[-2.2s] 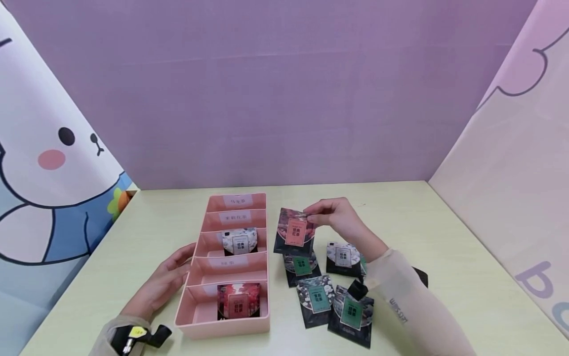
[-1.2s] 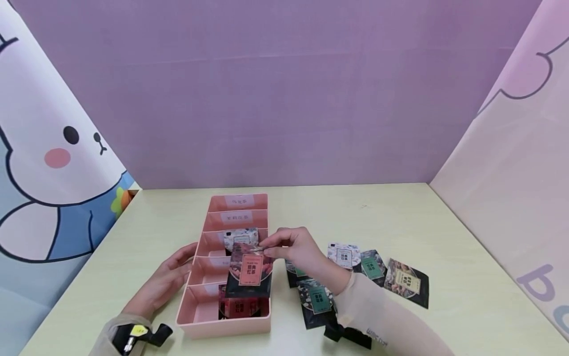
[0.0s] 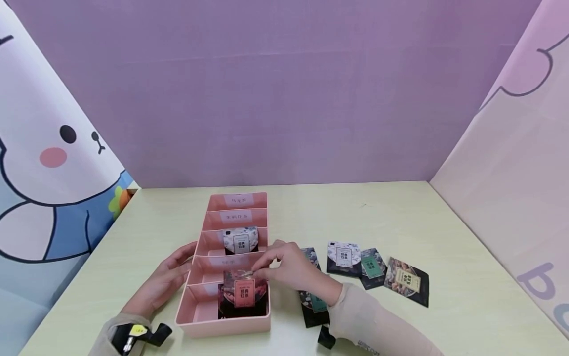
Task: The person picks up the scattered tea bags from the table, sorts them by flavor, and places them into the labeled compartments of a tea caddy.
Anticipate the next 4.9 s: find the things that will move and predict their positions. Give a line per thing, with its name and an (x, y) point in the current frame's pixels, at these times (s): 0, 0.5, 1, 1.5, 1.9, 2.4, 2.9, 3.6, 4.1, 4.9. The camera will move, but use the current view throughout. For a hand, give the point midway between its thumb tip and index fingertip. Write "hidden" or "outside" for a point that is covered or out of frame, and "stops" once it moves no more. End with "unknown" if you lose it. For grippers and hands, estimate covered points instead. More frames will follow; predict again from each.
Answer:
red-label tea bag: (244, 293) (246, 300) (245, 305) stops
right hand: (251, 274) (253, 281) (255, 276) (274, 250) (285, 241) (294, 242) (300, 246) (305, 254) stops

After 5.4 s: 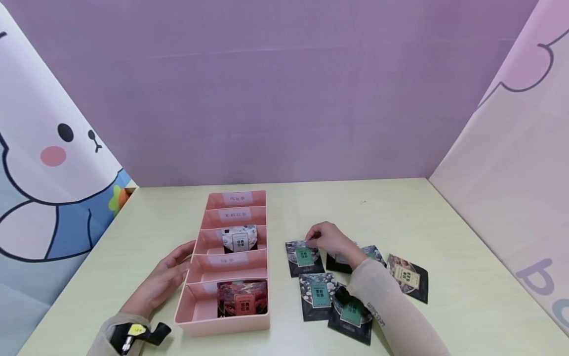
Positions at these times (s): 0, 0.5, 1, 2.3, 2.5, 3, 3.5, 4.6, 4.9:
green-label tea bag: (304, 257) (305, 253) (305, 250) (303, 229) (300, 227) (292, 224) (276, 224) (246, 242) (243, 250)
right hand: (305, 243) (308, 239) (309, 236) (311, 215) (309, 212) (302, 207) (287, 210) (256, 226) (251, 233)

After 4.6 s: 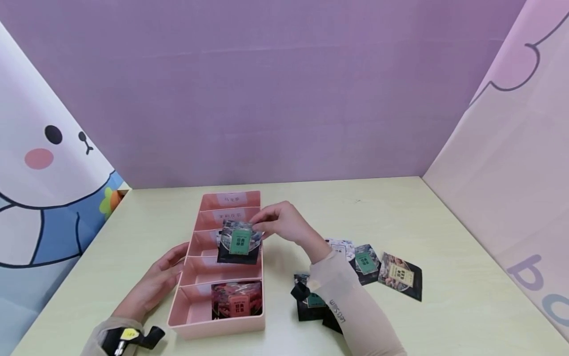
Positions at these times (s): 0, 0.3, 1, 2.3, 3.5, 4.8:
green-label tea bag: (240, 242) (237, 251) (236, 260) (243, 265) stops
right hand: (250, 226) (246, 234) (242, 241) (252, 248) (278, 236) (335, 229)

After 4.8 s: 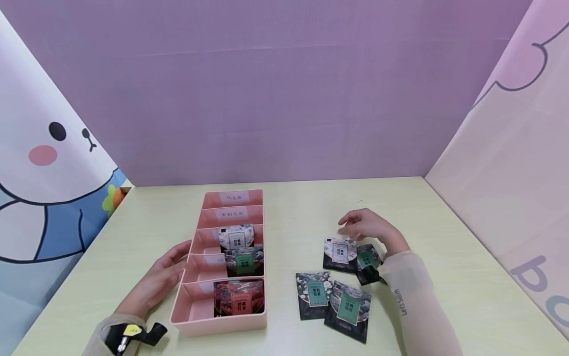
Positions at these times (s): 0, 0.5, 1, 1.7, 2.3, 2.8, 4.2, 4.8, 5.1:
white-label tea bag: (340, 254) (340, 254) (340, 254) (340, 255) (339, 255) (338, 257) (336, 245) (333, 237) (328, 231)
right hand: (337, 228) (344, 232) (344, 235) (342, 241) (344, 245) (343, 247) (342, 230) (340, 222) (336, 216)

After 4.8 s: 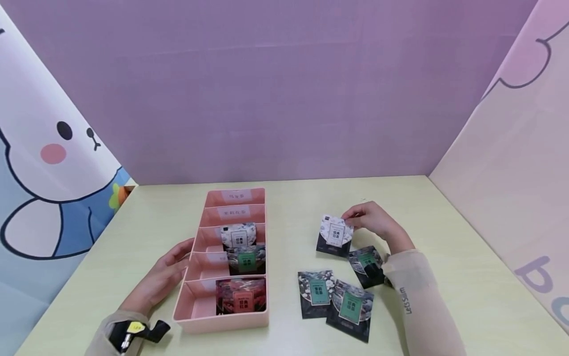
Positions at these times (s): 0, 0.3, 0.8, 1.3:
white-label tea bag: (335, 235) (330, 229) (316, 224) (296, 219)
right hand: (343, 221) (339, 215) (326, 210) (306, 205)

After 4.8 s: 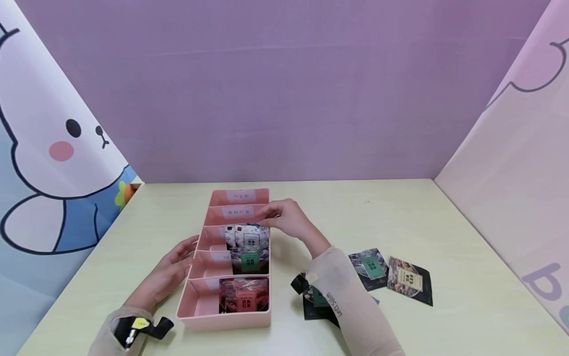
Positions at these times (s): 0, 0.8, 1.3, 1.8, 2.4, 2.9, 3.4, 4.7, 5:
right hand: (257, 220) (288, 212) (310, 216) (332, 227) (351, 237) (366, 241) (368, 252) (366, 259) (366, 259)

